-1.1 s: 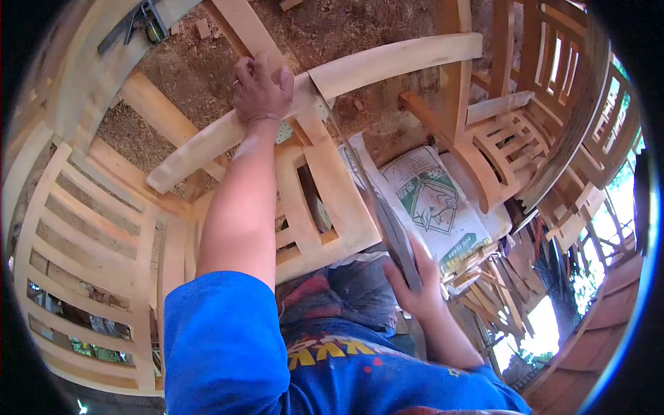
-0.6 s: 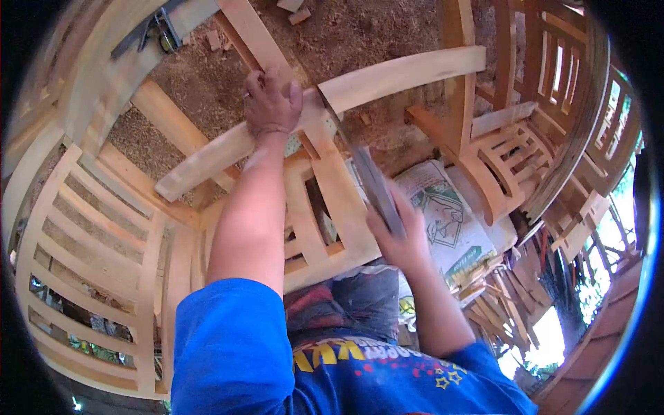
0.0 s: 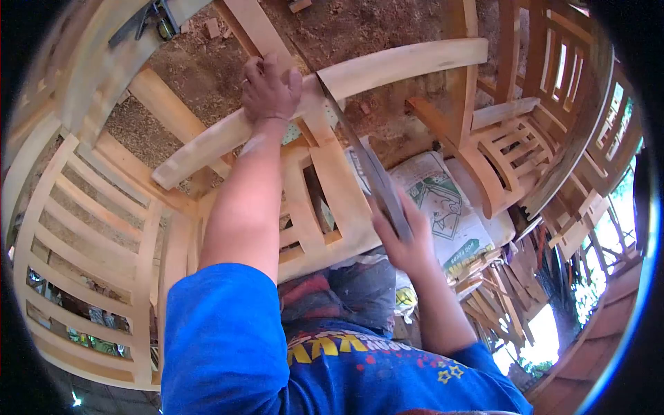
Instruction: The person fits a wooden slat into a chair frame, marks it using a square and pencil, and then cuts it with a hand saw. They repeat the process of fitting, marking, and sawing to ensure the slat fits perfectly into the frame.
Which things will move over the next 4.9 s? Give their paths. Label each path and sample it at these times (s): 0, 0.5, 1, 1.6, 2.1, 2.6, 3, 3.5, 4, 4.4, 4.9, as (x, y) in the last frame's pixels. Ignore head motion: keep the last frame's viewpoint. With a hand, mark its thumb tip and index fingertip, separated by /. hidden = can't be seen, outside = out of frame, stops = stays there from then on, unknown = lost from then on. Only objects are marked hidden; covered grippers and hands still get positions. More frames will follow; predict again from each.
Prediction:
hand saw: (351, 135) (328, 87) (324, 76) (328, 86) (322, 74) (322, 77) (379, 183) (363, 104) (425, 86) (450, 51) (451, 60)
pale curved wooden slat: (218, 140) (220, 138) (222, 139) (219, 140) (221, 138) (220, 139) (225, 137) (227, 137) (230, 136) (240, 130) (247, 127)
left hand: (294, 71)/(275, 54) (293, 72)/(275, 54) (294, 72)/(276, 53) (294, 71)/(275, 52) (295, 71)/(276, 52) (293, 72)/(275, 53) (293, 72)/(273, 53) (291, 76)/(281, 57) (289, 70)/(274, 51) (285, 72)/(270, 53) (272, 76)/(257, 60)
right hand: (375, 217)/(389, 186) (348, 158)/(358, 133) (337, 137)/(346, 113) (345, 153)/(356, 128) (336, 136)/(348, 112) (339, 142)/(346, 119) (393, 263)/(405, 225) (370, 169)/(379, 135) (444, 167)/(452, 126) (490, 143)/(508, 114) (485, 126)/(497, 99)

